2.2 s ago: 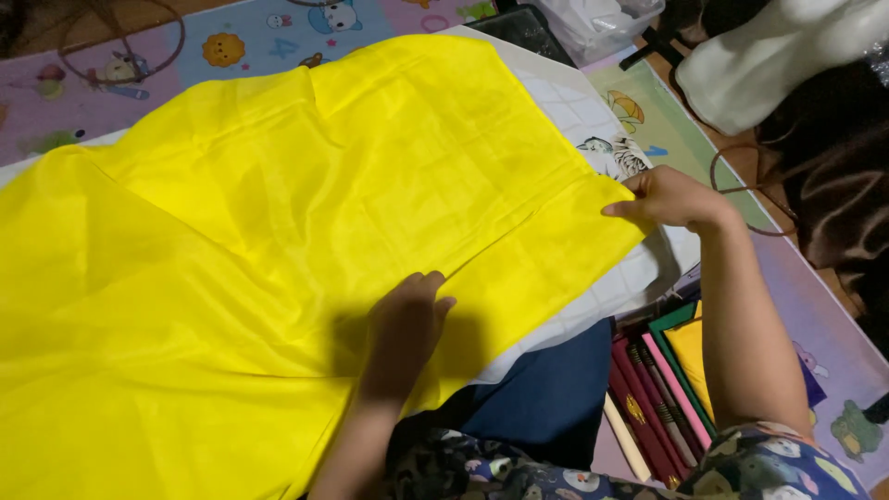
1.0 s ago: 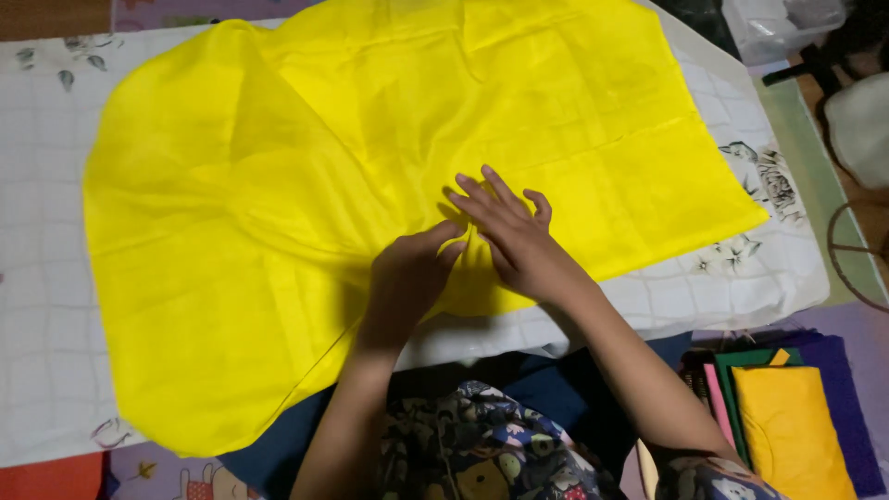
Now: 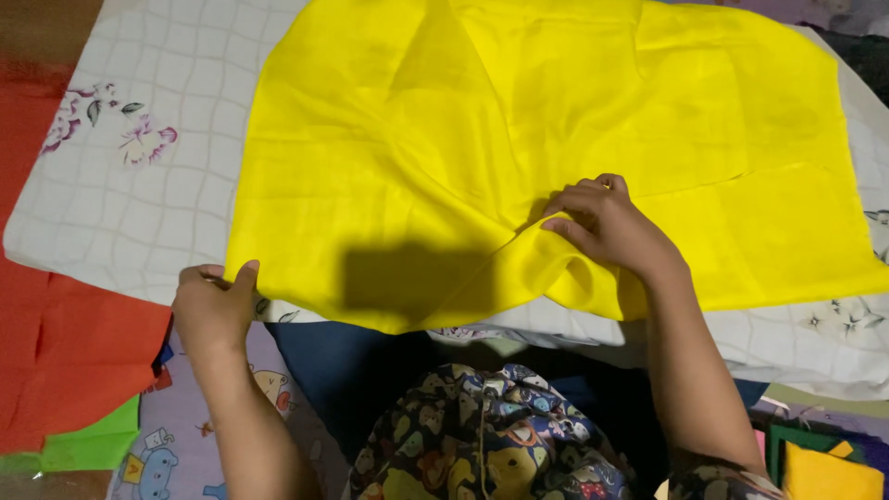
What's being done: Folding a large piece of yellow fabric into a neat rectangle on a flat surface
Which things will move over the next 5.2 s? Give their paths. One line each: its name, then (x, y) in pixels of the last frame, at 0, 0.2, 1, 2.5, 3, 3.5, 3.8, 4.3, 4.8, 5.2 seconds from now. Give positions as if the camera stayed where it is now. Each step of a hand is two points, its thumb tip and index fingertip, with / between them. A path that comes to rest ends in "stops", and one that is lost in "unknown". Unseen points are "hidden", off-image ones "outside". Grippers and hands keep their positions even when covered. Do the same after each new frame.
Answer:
large yellow fabric: (521, 153) (520, 150) (531, 145) (523, 138) (506, 152) (505, 151) (500, 145) (523, 146) (509, 122) (518, 128)
left hand: (248, 266)/(218, 278) (226, 274)/(226, 293) (189, 211)/(171, 221) (239, 16)/outside (212, 198)/(181, 197) (182, 209)/(168, 204) (203, 251)/(168, 236) (386, 269)/(384, 239) (517, 260)/(512, 237) (532, 258)/(523, 253)
right hand: (547, 229)/(551, 224) (550, 225)/(555, 217) (496, 154)/(495, 119) (314, 269)/(313, 262) (313, 227)/(312, 202) (342, 157)/(342, 143) (328, 196)/(323, 140) (418, 278)/(425, 224) (599, 243)/(605, 229) (609, 248)/(614, 251)

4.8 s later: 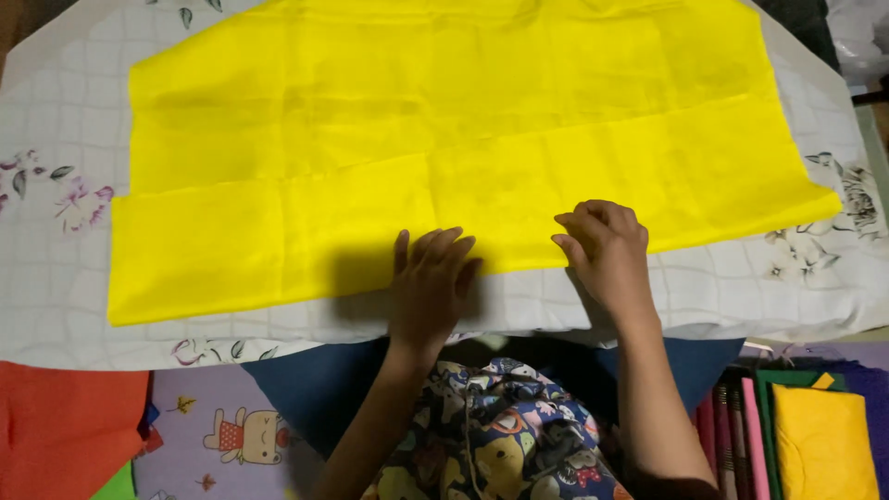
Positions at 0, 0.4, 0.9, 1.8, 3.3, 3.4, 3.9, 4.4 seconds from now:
large yellow fabric: (451, 132) (461, 137) (461, 133) (418, 135) (479, 143) (480, 143) (483, 147) (479, 139)
left hand: (479, 266)/(472, 243) (495, 262)/(485, 258) (497, 264)/(484, 265) (681, 228)/(686, 216) (591, 267)/(595, 261) (590, 270)/(597, 262) (565, 284)/(564, 266) (542, 225)/(532, 179)
right hand: (557, 238)/(560, 224) (567, 242)/(572, 243) (756, 185)/(796, 172) (788, 198)/(789, 196) (651, 265)/(650, 269) (651, 265)/(655, 274) (649, 270)/(653, 254) (610, 213)/(614, 175)

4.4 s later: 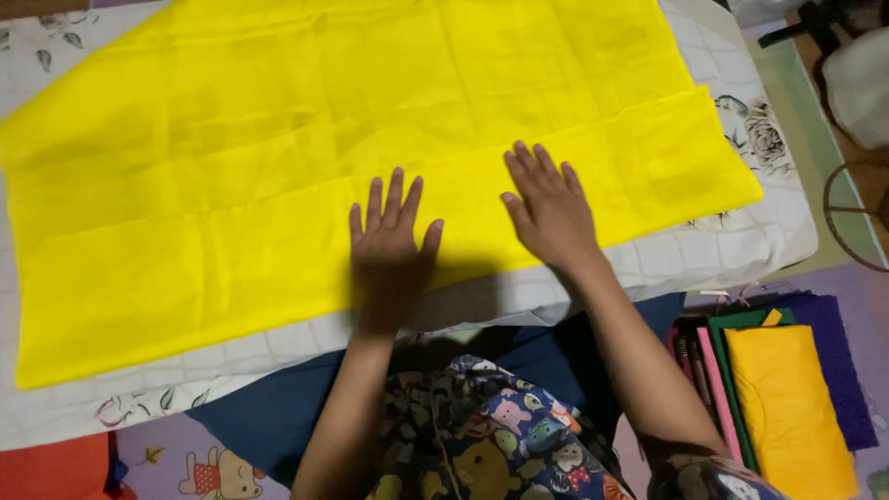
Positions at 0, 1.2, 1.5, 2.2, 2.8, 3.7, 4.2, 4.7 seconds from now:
large yellow fabric: (354, 146) (382, 165) (386, 168) (384, 160) (374, 185) (367, 187) (355, 181) (390, 135)
left hand: (439, 224)/(419, 178) (313, 265)/(297, 231) (221, 306)/(187, 276) (313, 313)/(309, 278) (234, 384)/(249, 338) (36, 428)/(31, 400) (44, 316)/(49, 315) (90, 258)/(95, 259)
right hand: (507, 197)/(506, 157) (338, 257)/(322, 208) (319, 295)/(296, 249) (364, 317)/(326, 271) (471, 318)/(399, 301) (414, 290)/(402, 281) (220, 286)/(226, 282) (217, 166)/(226, 162)

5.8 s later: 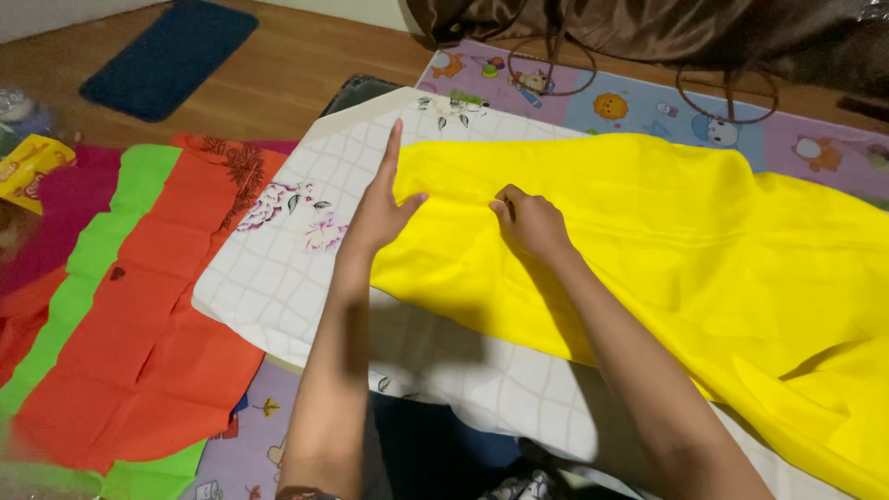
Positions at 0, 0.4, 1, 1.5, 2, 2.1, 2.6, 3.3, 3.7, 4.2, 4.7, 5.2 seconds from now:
large yellow fabric: (660, 271) (666, 275) (663, 274) (656, 275) (656, 271) (651, 264) (650, 262) (665, 260) (652, 264) (635, 262) (630, 271) (622, 266)
left hand: (423, 195)/(396, 120) (407, 196)/(384, 184) (406, 207)/(393, 179) (509, 219)/(507, 206) (466, 247)/(469, 208) (449, 236)/(446, 199) (480, 249)/(482, 217) (492, 241)/(498, 212) (564, 279)/(566, 258) (589, 271)/(595, 250) (598, 303)/(608, 273) (595, 304)/(601, 272)
right hand: (496, 204)/(499, 208) (483, 202)/(483, 203) (513, 226)/(518, 213) (562, 236)/(561, 224) (469, 256)/(470, 217) (463, 255)/(470, 221) (470, 262)/(471, 229) (495, 244)/(497, 222) (600, 261)/(598, 231) (630, 245)/(623, 226) (626, 288)/(634, 273) (870, 294)/(884, 292)

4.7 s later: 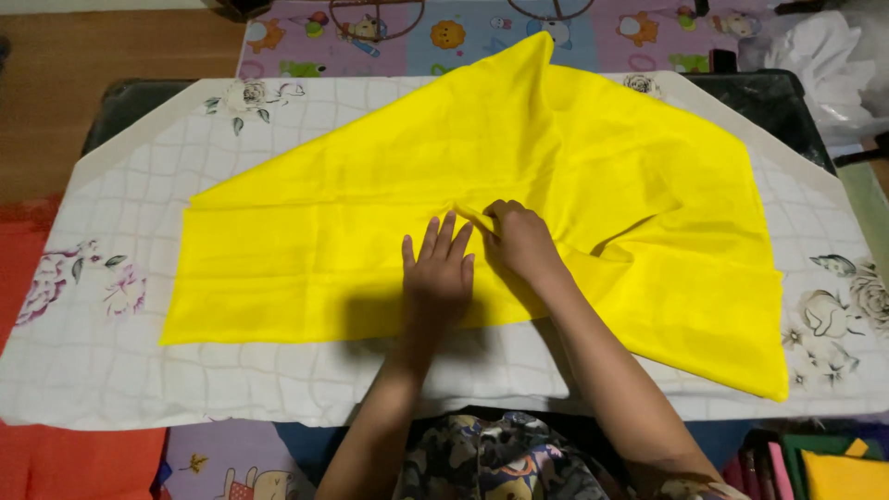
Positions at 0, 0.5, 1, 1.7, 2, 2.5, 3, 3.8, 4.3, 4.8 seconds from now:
large yellow fabric: (486, 215) (484, 212) (491, 214) (485, 210) (480, 204) (471, 204) (496, 201) (469, 205) (467, 195) (458, 234)
left hand: (468, 255)/(469, 224) (466, 256)/(464, 224) (487, 255)/(471, 220) (503, 209)/(509, 195) (491, 199)/(490, 192) (483, 197)/(481, 168) (477, 227)/(463, 196) (585, 267)/(596, 247) (584, 256)/(598, 238) (563, 331)/(578, 304)
right hand: (487, 232)/(492, 215) (683, 168)/(695, 162) (519, 273)/(529, 228) (567, 247)/(562, 208) (652, 228)/(646, 210) (624, 159)/(619, 121) (514, 223)/(508, 195) (613, 281)/(598, 233) (720, 225)/(710, 179) (780, 330)/(738, 274)

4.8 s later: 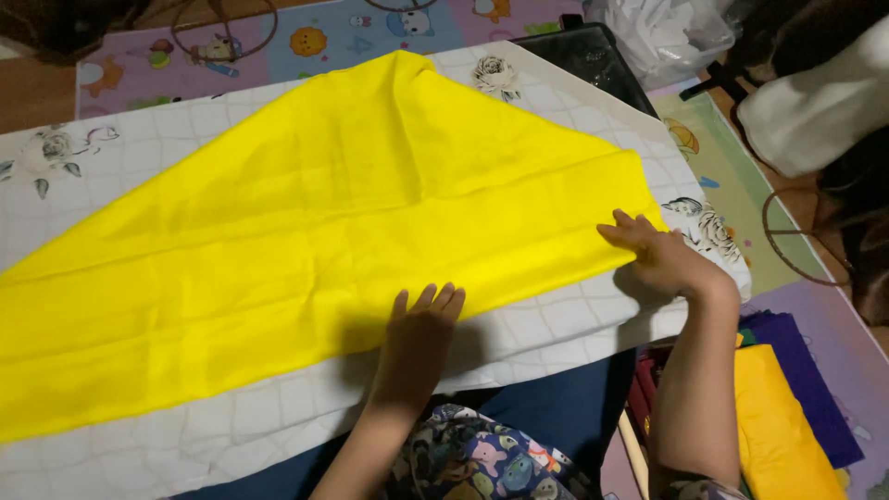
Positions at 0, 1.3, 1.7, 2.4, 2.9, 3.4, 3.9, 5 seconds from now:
large yellow fabric: (333, 243) (337, 228) (350, 215) (364, 232) (354, 234) (347, 239) (340, 237) (354, 223)
left hand: (456, 318)/(466, 288) (468, 226)/(461, 192) (339, 227)/(307, 200) (225, 269)/(206, 241) (82, 317)/(41, 303) (449, 246)/(439, 211) (445, 241)/(432, 208) (526, 237)/(520, 208)
right hand: (643, 269)/(603, 226) (490, 207)/(486, 179) (575, 171)/(589, 147) (429, 245)/(430, 210) (434, 248)/(438, 210) (456, 238)/(450, 206) (596, 175)/(608, 149) (520, 185)/(520, 155)

